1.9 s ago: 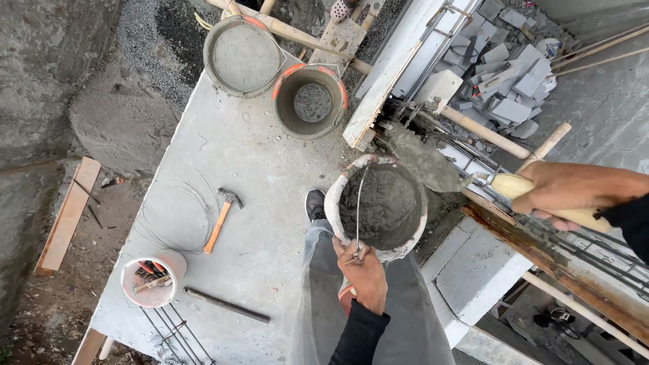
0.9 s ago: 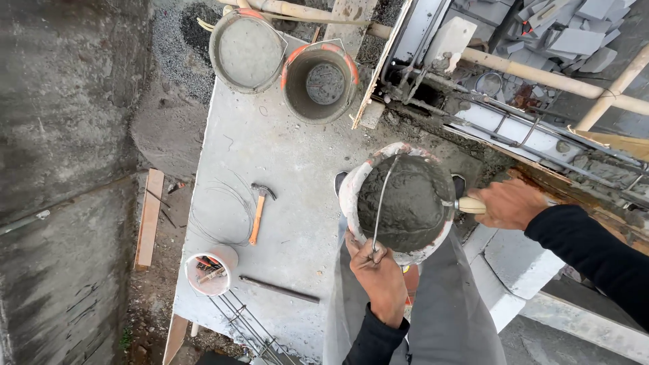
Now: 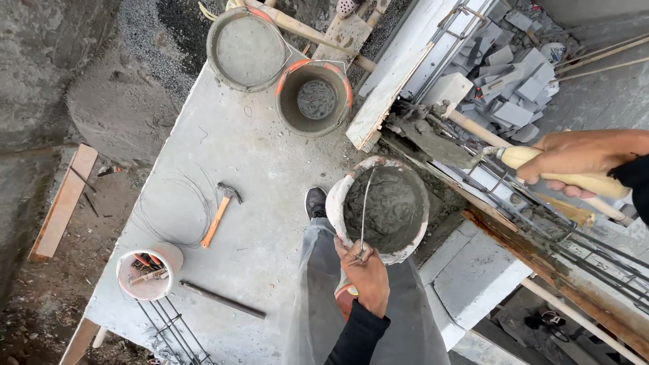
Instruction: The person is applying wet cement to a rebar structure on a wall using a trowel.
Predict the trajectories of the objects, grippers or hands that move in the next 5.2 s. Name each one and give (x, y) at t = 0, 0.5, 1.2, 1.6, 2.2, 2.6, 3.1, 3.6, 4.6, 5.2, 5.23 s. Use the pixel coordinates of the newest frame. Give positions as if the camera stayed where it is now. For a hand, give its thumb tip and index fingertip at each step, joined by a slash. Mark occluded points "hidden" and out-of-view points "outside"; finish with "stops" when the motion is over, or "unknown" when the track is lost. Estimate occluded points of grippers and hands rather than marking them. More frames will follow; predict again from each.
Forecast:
worn white and orange cement bucket: (377, 209) (388, 218) (401, 219) (384, 210) (380, 217) (401, 215) (399, 206) (380, 209) (404, 219) (376, 211) (377, 211)
trowel with wooden handle: (482, 155) (448, 204) (426, 238) (479, 227) (472, 211) (434, 219) (449, 230) (489, 172) (415, 233) (465, 223) (473, 217)
left hand: (370, 245)/(350, 231) (384, 255)/(345, 239) (380, 265)/(371, 281) (374, 256)/(361, 269) (368, 251)/(346, 235) (393, 256)/(357, 230) (380, 253)/(371, 266) (366, 238)/(353, 234) (390, 273)/(393, 274) (367, 254)/(357, 268) (367, 253)/(357, 267)
right hand: (529, 185)/(545, 180) (480, 222)/(484, 209) (464, 257)/(453, 233) (527, 263)/(531, 244) (524, 235)/(525, 219) (471, 228)/(466, 212) (488, 254)/(483, 235) (538, 206)/(546, 198) (449, 251)/(443, 231) (515, 261)/(518, 234) (520, 260)/(525, 229)

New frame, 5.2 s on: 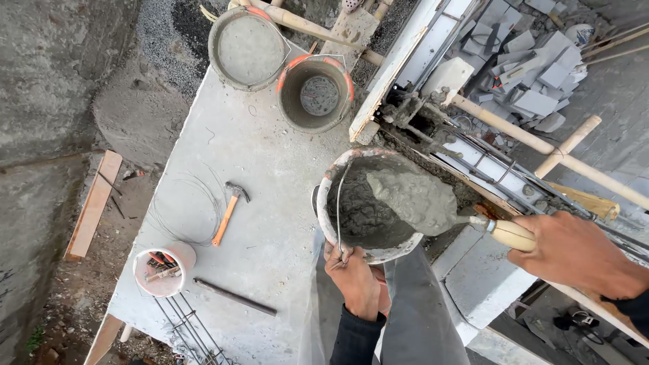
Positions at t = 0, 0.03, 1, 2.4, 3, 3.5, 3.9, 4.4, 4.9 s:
worn white and orange cement bucket: (371, 206) (372, 206) (376, 211) (350, 210) (352, 214) (346, 218) (345, 213) (348, 218) (358, 220)
trowel with wooden handle: (463, 219) (472, 213) (431, 223) (477, 176) (442, 191) (440, 172) (426, 196) (419, 176) (438, 218)
left hand: (362, 249)/(350, 262) (362, 248)/(350, 261) (362, 246)/(362, 257) (336, 253)/(329, 262) (333, 258)/(321, 268) (328, 261)/(315, 273) (321, 257)/(313, 261) (322, 261)/(314, 263) (330, 264)/(321, 270)
right hand: (514, 258)/(519, 231) (519, 257)/(527, 225) (478, 238)/(468, 216) (521, 214)/(537, 209) (465, 227)/(466, 235) (450, 213)/(445, 218) (424, 228)/(423, 231) (409, 214)/(430, 188) (430, 256)/(438, 242)

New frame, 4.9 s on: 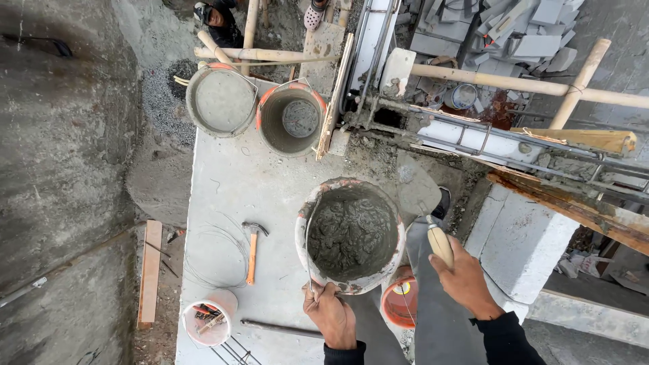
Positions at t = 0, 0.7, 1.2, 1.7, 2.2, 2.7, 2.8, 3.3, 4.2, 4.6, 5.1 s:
worn white and orange cement bucket: (350, 235) (345, 248) (324, 245) (310, 253) (333, 242) (327, 237) (329, 243) (331, 251) (337, 239) (337, 236) (358, 255)
trowel with wooden handle: (426, 213) (425, 234) (382, 249) (384, 232) (383, 251) (420, 174) (419, 171) (404, 238) (384, 256) (416, 235) (426, 176)
left hand: (334, 285)/(325, 293) (334, 293)/(326, 309) (319, 283)/(320, 298) (310, 309)/(304, 318) (322, 295)/(306, 306) (326, 280)/(317, 294) (327, 284)/(317, 299) (330, 288)/(324, 309) (318, 298)/(302, 314) (328, 280)/(319, 297) (347, 296)/(338, 311)
right hand: (426, 254)/(434, 236) (446, 276)/(447, 254) (414, 259)/(400, 241) (410, 247)/(406, 223) (400, 270)/(399, 247) (438, 202)/(453, 201) (436, 187)/(449, 191) (444, 255)/(438, 235) (405, 274)/(399, 247) (440, 257)/(446, 240) (442, 201)/(460, 206)

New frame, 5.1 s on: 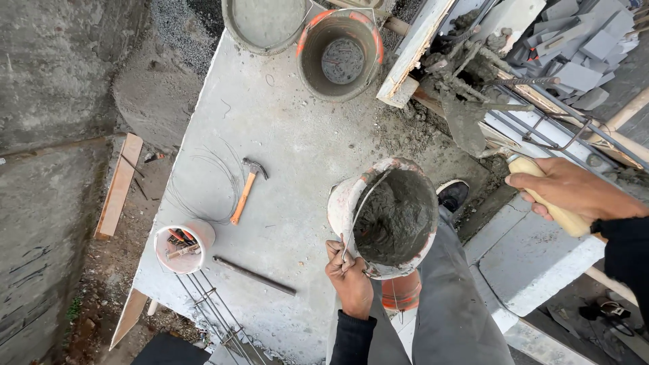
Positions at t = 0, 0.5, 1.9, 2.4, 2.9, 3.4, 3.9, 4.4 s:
worn white and orange cement bucket: (384, 218) (379, 225) (365, 177) (373, 187) (379, 180) (359, 185) (342, 211) (375, 211)
trowel with wooden handle: (493, 150) (476, 140) (424, 214) (428, 208) (416, 228) (485, 188) (495, 149) (502, 146)
left hand: (360, 258)/(348, 270) (359, 268)/(344, 277) (343, 222)/(339, 246) (336, 309)/(320, 329) (330, 259)/(316, 262) (330, 236)/(315, 248) (320, 257)/(308, 272) (349, 262)/(334, 276)
right hand: (505, 182)/(520, 193) (488, 162)/(492, 172) (469, 227)/(456, 201) (460, 237)/(469, 204) (437, 256)/(438, 230) (511, 224)/(523, 216) (515, 177)/(525, 187) (516, 172)/(526, 184)

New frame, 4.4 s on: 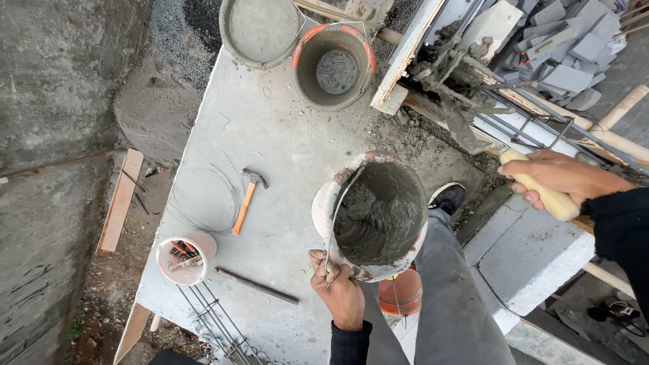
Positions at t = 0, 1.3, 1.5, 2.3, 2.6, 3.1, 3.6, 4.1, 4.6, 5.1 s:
worn white and orange cement bucket: (370, 216) (314, 168) (322, 169) (365, 162) (337, 180) (289, 217) (320, 211) (312, 187) (301, 168) (288, 165)
trowel with wooden handle: (489, 147) (381, 191) (436, 179) (405, 211) (447, 213) (478, 126) (483, 146) (339, 177) (349, 195) (358, 193)
left hand: (348, 267)/(334, 282) (286, 222)/(284, 257) (318, 236)/(315, 262) (291, 213)/(292, 230) (282, 216)/(292, 233) (240, 262)/(256, 280) (277, 248)/(284, 275) (270, 210)/(258, 246) (252, 217)/(256, 251) (262, 252)/(265, 266)
right hand: (503, 171)/(514, 183) (452, 225)/(415, 184) (513, 225)/(491, 179) (432, 242)/(444, 223) (478, 250)/(493, 235) (502, 153)/(519, 163) (506, 170)/(512, 183) (405, 219)/(371, 186) (404, 235)/(372, 200) (431, 239)/(399, 196)

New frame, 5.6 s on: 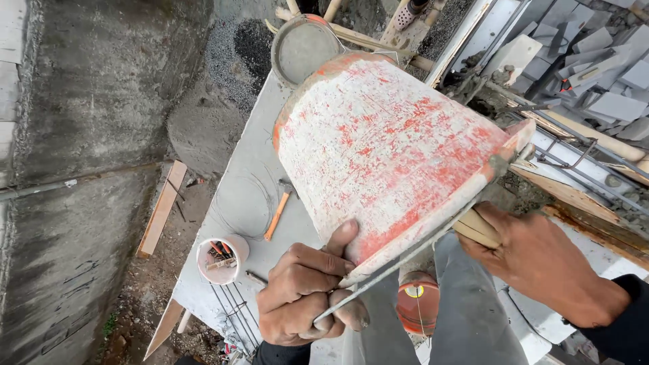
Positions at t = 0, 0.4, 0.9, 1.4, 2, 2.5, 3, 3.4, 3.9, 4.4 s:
worn white and orange cement bucket: (390, 162) (407, 148) (306, 213) (318, 207) (353, 151) (371, 135) (362, 117) (360, 102) (346, 116) (405, 127)
trowel with wooden handle: (469, 223) (445, 212) (591, 175) (621, 159) (420, 200) (421, 148) (386, 151) (410, 150) (399, 177) (458, 227)
left hand: (358, 280)/(338, 290) (312, 192)/(311, 219) (254, 249)/(268, 269) (259, 245)/(272, 269) (320, 195)/(317, 219) (300, 169)/(287, 201) (295, 149)/(284, 183) (310, 143)/(303, 180) (323, 197)/(309, 212) (319, 253)/(295, 273)
right hand: (466, 242)/(481, 216) (479, 255)/(488, 233) (621, 233)/outside (639, 227)/outside (481, 250)/(465, 207) (492, 192)/(461, 156) (454, 194)/(420, 164) (476, 195)/(443, 158) (479, 221)/(444, 185) (455, 253)/(455, 224)

